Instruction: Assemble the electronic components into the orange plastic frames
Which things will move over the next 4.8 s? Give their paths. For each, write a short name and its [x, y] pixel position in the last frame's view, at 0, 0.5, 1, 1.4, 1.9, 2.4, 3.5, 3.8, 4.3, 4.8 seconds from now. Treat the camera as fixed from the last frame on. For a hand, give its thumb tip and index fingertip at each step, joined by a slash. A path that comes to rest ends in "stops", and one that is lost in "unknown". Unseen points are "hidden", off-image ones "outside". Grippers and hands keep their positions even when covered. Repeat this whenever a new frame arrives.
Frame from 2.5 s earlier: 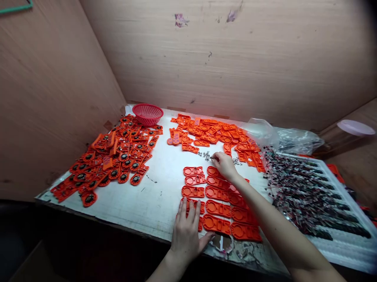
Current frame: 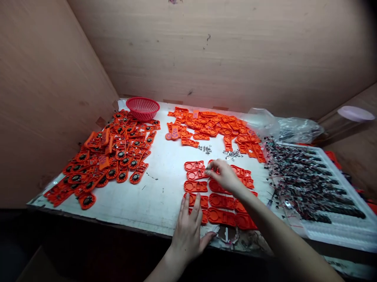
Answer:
small metal contact: [206, 171] [210, 192] [217, 225] [200, 210] [198, 208] hidden hidden hidden hidden hidden
small metal contact: hidden hidden hidden hidden hidden hidden [212, 151] [212, 161] [233, 169] [224, 159]

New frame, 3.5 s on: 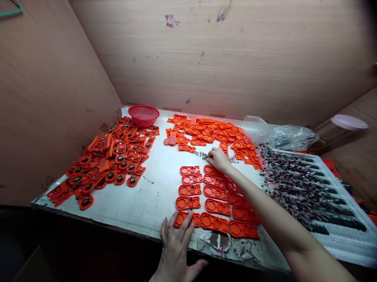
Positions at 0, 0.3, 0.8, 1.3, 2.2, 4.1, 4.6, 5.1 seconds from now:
small metal contact: [206, 157] [204, 167] [222, 175] [217, 166] hidden hidden hidden hidden
small metal contact: hidden hidden hidden hidden [216, 156] [230, 183] [218, 175] [217, 176]
left hand: [202, 259]/[196, 224] [198, 213]/[197, 196] [224, 186]/[222, 178] [227, 194]/[219, 172] [230, 198]/[220, 172] unknown
right hand: [209, 157]/[208, 159] [208, 168]/[207, 171] [227, 176]/[225, 179] [220, 167]/[217, 169] [216, 157]/[218, 157] [232, 184]/[235, 187] [221, 175]/[220, 177] [220, 175]/[219, 178]

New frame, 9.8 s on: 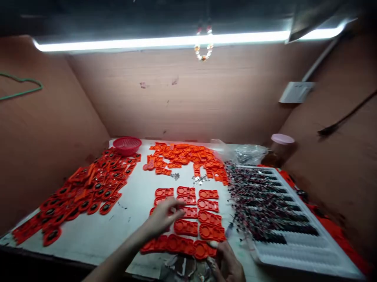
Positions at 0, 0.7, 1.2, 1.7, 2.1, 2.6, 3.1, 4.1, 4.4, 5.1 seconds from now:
small metal contact: hidden [177, 177] [184, 217] [186, 224] [191, 206] [189, 207] [188, 207] hidden hidden hidden
small metal contact: hidden hidden hidden hidden hidden hidden hidden [177, 174] [178, 199] [185, 231]
left hand: [183, 211]/[186, 207] [176, 179]/[177, 179] [182, 224]/[185, 224] [185, 233]/[188, 225] [200, 252]/[195, 216] [201, 252]/[194, 217] [201, 254]/[193, 217] [205, 254]/[196, 216] [178, 210]/[177, 198] [183, 233]/[182, 220]
right hand: [211, 259]/[210, 246] [206, 225]/[206, 216] [188, 216]/[187, 220] [192, 218]/[189, 222] [193, 205]/[192, 208] [191, 207]/[189, 213] [190, 206]/[189, 211] [176, 169]/[179, 171] [179, 194]/[183, 200] [188, 227]/[188, 232]

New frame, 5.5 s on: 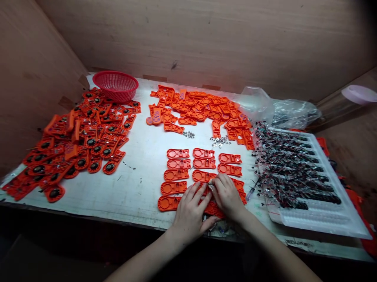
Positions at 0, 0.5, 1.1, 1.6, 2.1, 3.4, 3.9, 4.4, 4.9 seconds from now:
small metal contact: hidden hidden hidden hidden [214, 142] [213, 202] [213, 208] [205, 201] [203, 202]
left hand: [218, 219]/[213, 192] [218, 219]/[212, 194] [216, 221]/[213, 194] [216, 227]/[212, 194] [218, 235]/[214, 194] [211, 208]/[205, 198] [208, 216]/[204, 200] [205, 236]/[208, 211] [206, 236]/[207, 212]
right hand: [213, 185]/[210, 187] [212, 186]/[207, 187] [214, 187]/[212, 187] [221, 186]/[218, 184] [215, 146]/[212, 143] [221, 204]/[217, 200] [220, 207]/[217, 208] [208, 202]/[205, 201] [206, 206]/[201, 204]

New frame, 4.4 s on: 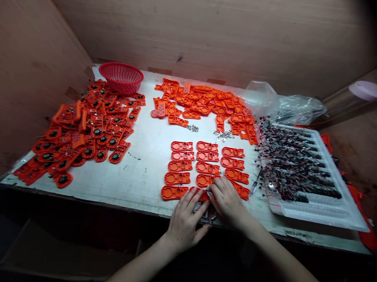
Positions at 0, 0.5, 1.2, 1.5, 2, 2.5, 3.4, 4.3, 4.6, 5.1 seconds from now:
small metal contact: hidden hidden hidden hidden hidden hidden [214, 130] [218, 169] [229, 175] [240, 144]
left hand: [207, 223]/[211, 200] [208, 223]/[210, 201] [210, 225]/[209, 201] [209, 226]/[209, 201] [208, 225]/[209, 202] [208, 225]/[209, 202] [211, 224]/[210, 201] [217, 175]/[215, 167] [229, 180]/[223, 173] [245, 173]/[240, 155]
right hand: [211, 191]/[208, 191] [208, 196]/[203, 194] [204, 194]/[203, 198] [216, 195]/[212, 193] [215, 207]/[210, 194] [212, 205]/[208, 192] [220, 136]/[213, 133] [222, 171]/[222, 165] [236, 175]/[233, 178] [242, 144]/[241, 148]

